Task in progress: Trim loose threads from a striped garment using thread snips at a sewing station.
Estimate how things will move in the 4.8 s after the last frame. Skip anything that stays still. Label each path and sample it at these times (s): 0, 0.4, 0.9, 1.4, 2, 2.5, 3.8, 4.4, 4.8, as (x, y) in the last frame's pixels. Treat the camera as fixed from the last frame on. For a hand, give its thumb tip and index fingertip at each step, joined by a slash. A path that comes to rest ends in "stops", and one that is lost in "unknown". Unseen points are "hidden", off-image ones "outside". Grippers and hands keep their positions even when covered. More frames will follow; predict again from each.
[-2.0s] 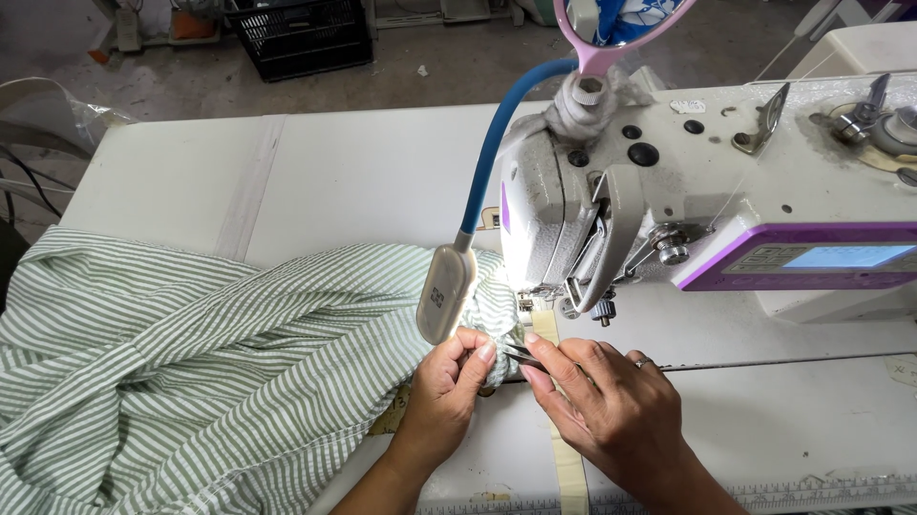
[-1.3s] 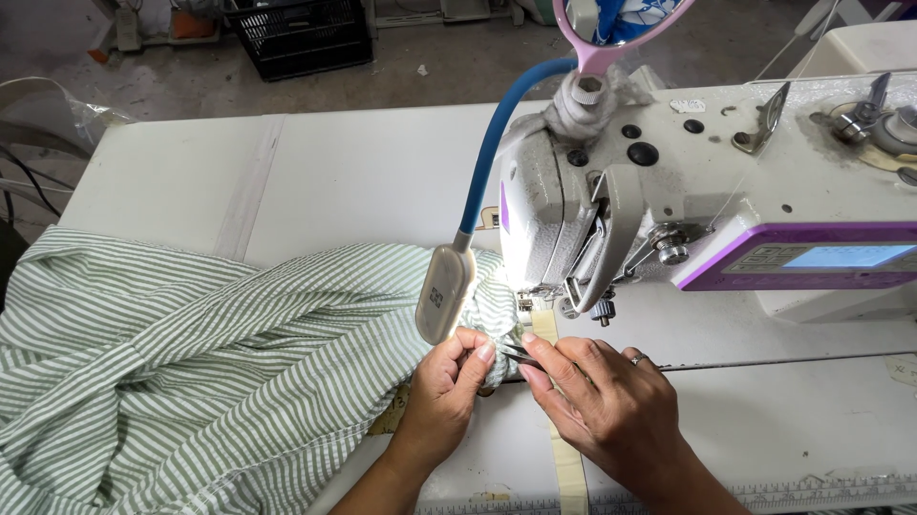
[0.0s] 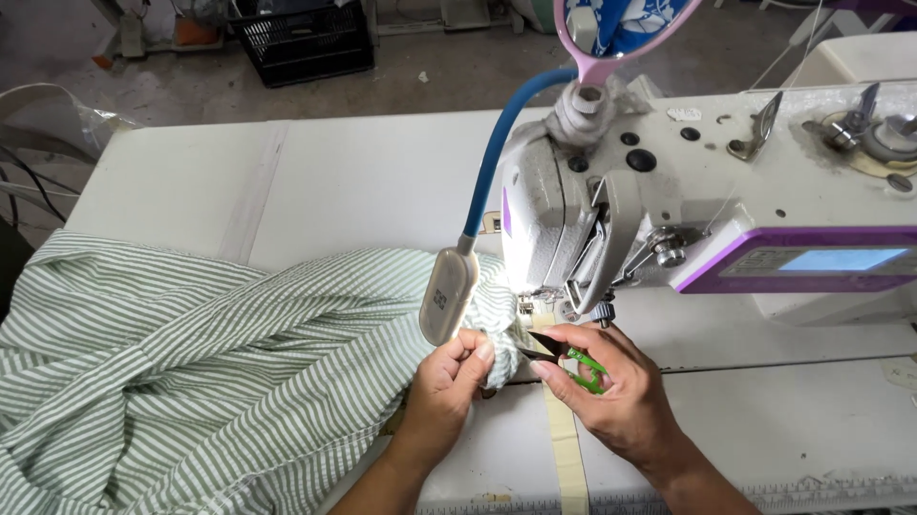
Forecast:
green thread snips: (570, 362) (545, 367) (542, 367) (540, 367) (543, 367) (543, 367) (560, 365) (560, 361) (551, 356)
right hand: (542, 369)/(546, 336) (529, 362)/(541, 345) (525, 366)/(534, 342) (518, 363)/(528, 343) (512, 370)/(522, 339) (516, 377)/(518, 342) (520, 362)/(521, 349) (526, 354)/(522, 346) (519, 352)/(513, 350)

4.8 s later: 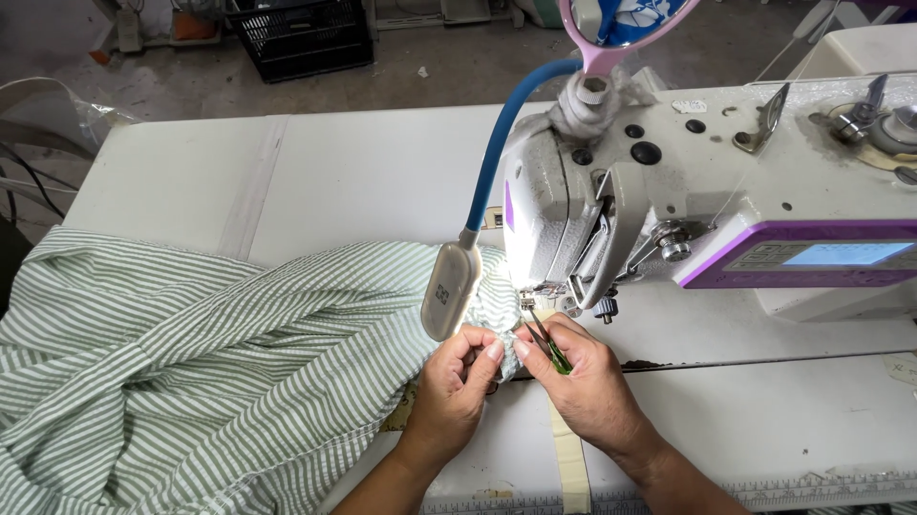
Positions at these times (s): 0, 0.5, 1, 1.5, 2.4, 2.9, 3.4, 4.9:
right hand: (521, 346)/(514, 343) (516, 348)/(515, 349) (533, 352)/(541, 331) (533, 353)/(538, 331) (529, 350)/(534, 334) (523, 357)/(529, 332) (518, 367)/(522, 335) (516, 349)/(517, 348)

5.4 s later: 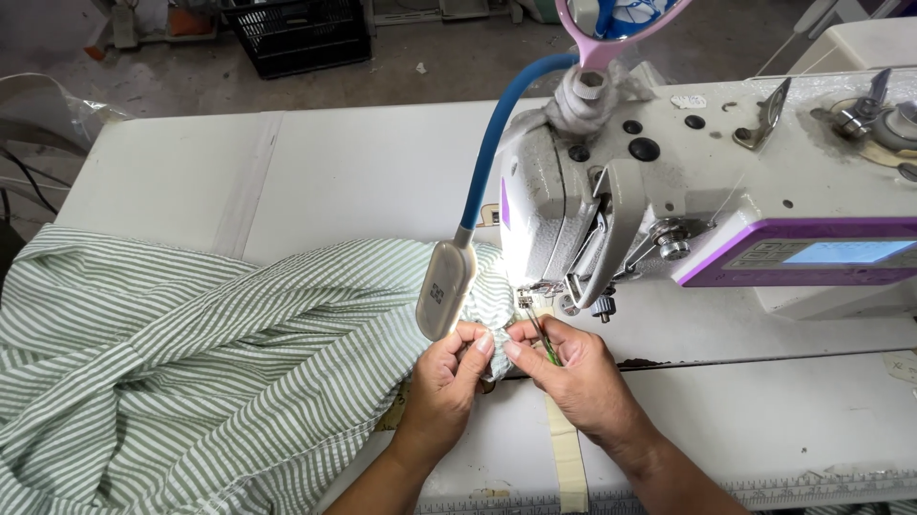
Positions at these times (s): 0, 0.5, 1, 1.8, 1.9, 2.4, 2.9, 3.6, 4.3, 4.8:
green thread snips: (546, 345) (543, 343) (557, 365) (546, 349) (546, 349) (527, 364) (540, 352) (534, 349) (532, 352) (539, 346)
left hand: (489, 341)/(498, 353) (490, 341)/(496, 354) (488, 337)/(497, 352) (482, 338)/(498, 353) (491, 345)/(498, 347) (500, 356)/(496, 342) (493, 348)/(494, 344) (489, 345)/(490, 344) stops

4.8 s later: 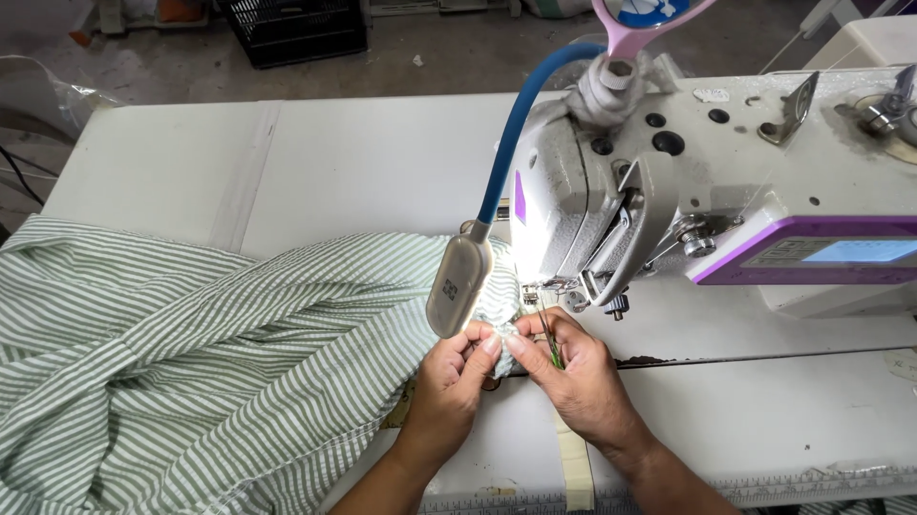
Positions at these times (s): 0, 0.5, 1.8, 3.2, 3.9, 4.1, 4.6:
green and white striped garment: (232, 360) (236, 356) (236, 359) (190, 421) (223, 438) (239, 425) (259, 405)
green thread snips: (553, 346) (552, 346) (541, 355) (669, 339) stops
left hand: (496, 340)/(504, 351) (492, 338)/(499, 346) (499, 341)/(502, 352) (432, 344)/(437, 323) (495, 467)/(499, 425) (515, 433)/(501, 392) (515, 359)/(513, 359)
right hand: (514, 340)/(514, 338) (514, 343)/(512, 338) (512, 346)/(521, 348) (589, 404)/(572, 354) (544, 401)/(524, 390) (568, 389)/(550, 385) (553, 367)/(533, 349)

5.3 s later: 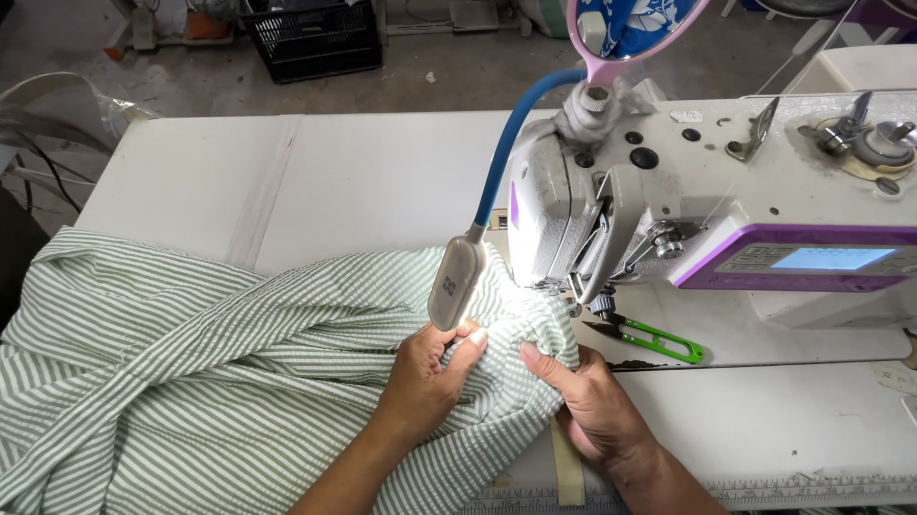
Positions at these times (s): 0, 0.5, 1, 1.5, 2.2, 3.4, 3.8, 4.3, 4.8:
left hand: (481, 336)/(482, 354) (491, 342)/(491, 290) (464, 347)/(454, 354) (458, 359)/(474, 350) (470, 371)/(488, 339) (475, 384)/(475, 324) stops
right hand: (523, 352)/(504, 336) (508, 392)/(487, 369) (521, 354)/(506, 333) (512, 346)/(491, 338) (515, 350)/(494, 339) (499, 371)/(485, 345) (496, 373)/(488, 350) (491, 376)/(485, 353) (496, 362)/(483, 349)

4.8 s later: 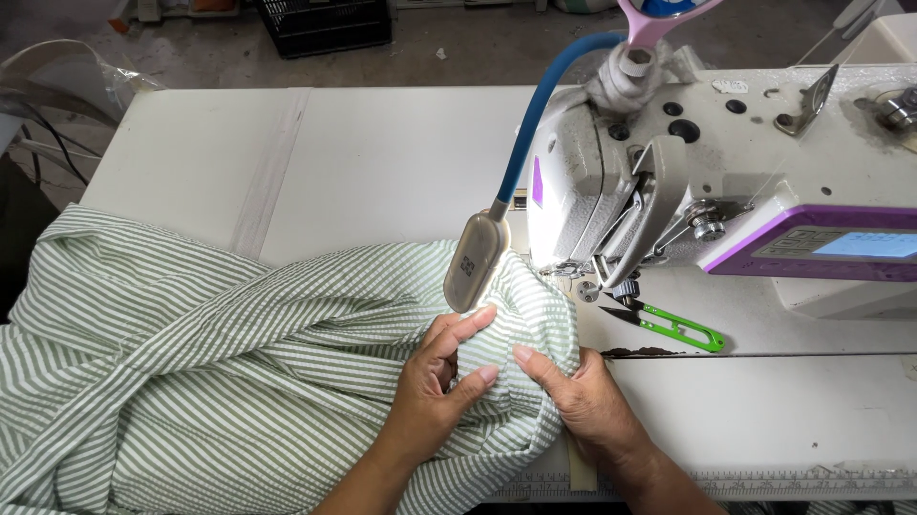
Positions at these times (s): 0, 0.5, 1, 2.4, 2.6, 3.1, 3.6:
green and white striped garment: (258, 368) (256, 367) (257, 367) (188, 401) stops
left hand: (495, 370)/(493, 310) (492, 360)/(492, 319) (492, 365)/(493, 312) (389, 359)/(406, 345) (337, 354)/(328, 316) (384, 390)/(387, 383) (359, 444)/(365, 434)
right hand: (516, 352)/(500, 338) (516, 351)/(499, 336) (520, 351)/(504, 340) (457, 362)/(436, 332) (461, 338)/(426, 337) (442, 343)/(424, 339) (431, 397)/(416, 395)

